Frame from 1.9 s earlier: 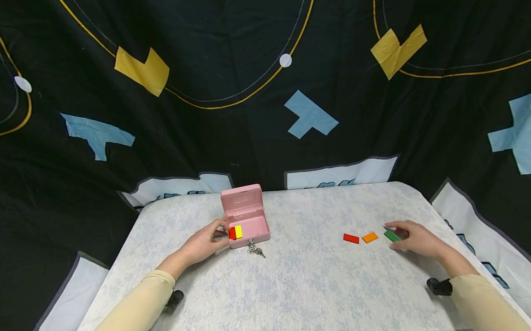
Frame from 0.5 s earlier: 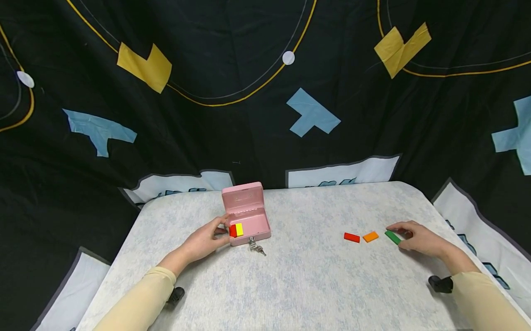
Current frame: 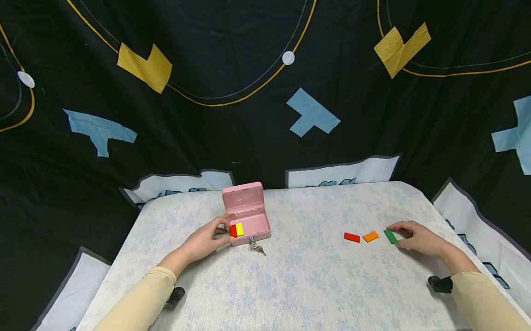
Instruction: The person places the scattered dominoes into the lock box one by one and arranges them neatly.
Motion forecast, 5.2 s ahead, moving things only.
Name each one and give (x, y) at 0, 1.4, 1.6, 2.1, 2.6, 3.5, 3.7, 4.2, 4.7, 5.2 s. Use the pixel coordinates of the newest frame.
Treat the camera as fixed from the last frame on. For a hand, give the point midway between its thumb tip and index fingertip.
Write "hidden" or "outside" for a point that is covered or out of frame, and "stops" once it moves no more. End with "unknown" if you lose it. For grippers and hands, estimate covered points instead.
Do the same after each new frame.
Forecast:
green domino: (390, 236) (387, 235) (388, 235) (388, 234) (382, 226) (352, 217) (345, 217) (330, 218) (319, 218) (306, 219)
right hand: (383, 235) (381, 235) (381, 235) (381, 234) (376, 226) (347, 218) (340, 218) (325, 218) (315, 219) (301, 219)

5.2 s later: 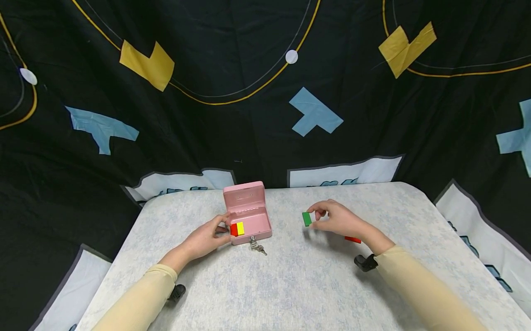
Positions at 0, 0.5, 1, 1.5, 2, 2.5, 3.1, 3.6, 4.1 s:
green domino: (307, 219) (291, 218) (281, 218) (272, 218) (263, 218) (254, 220) (248, 221) (247, 225) (247, 226)
right hand: (302, 219) (287, 218) (277, 217) (268, 218) (259, 218) (251, 219) (244, 221) stops

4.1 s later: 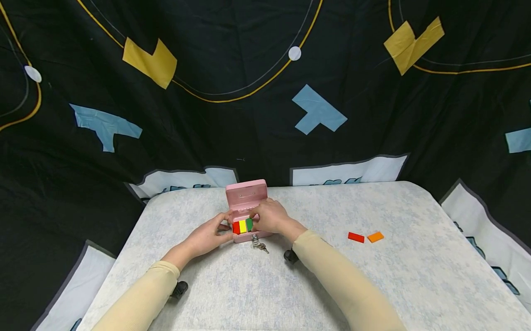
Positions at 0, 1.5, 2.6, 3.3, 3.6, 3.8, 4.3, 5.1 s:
right hand: (245, 223) (245, 224) (251, 214) (280, 213) (292, 216) (302, 220) (324, 226) (345, 233)

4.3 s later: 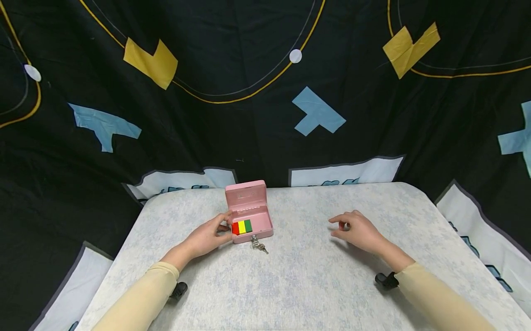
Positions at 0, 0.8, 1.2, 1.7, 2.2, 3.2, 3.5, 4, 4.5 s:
right hand: (323, 226) (344, 233) (351, 233) (350, 233) (340, 233) stops

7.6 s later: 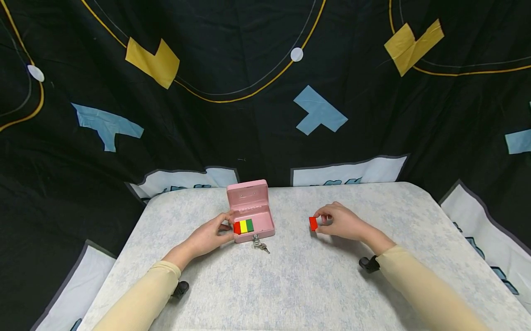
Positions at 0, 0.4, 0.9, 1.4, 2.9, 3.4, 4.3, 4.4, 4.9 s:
red domino: (314, 223) (303, 224) (292, 223) (281, 223) (259, 222) stops
right hand: (308, 224) (299, 225) (288, 225) (278, 224) (257, 222) (254, 220) stops

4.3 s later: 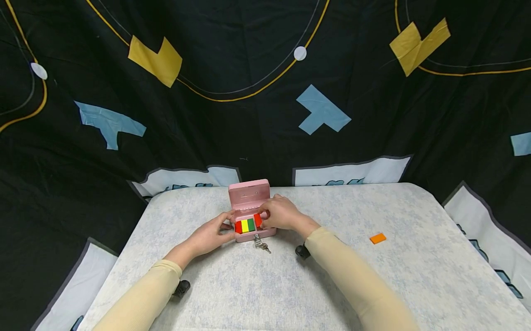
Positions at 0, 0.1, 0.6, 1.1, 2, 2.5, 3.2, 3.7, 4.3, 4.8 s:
right hand: (255, 218) (254, 218) (253, 220) (254, 221) (254, 221) (253, 221) (251, 220) (251, 218) (255, 216) (265, 215)

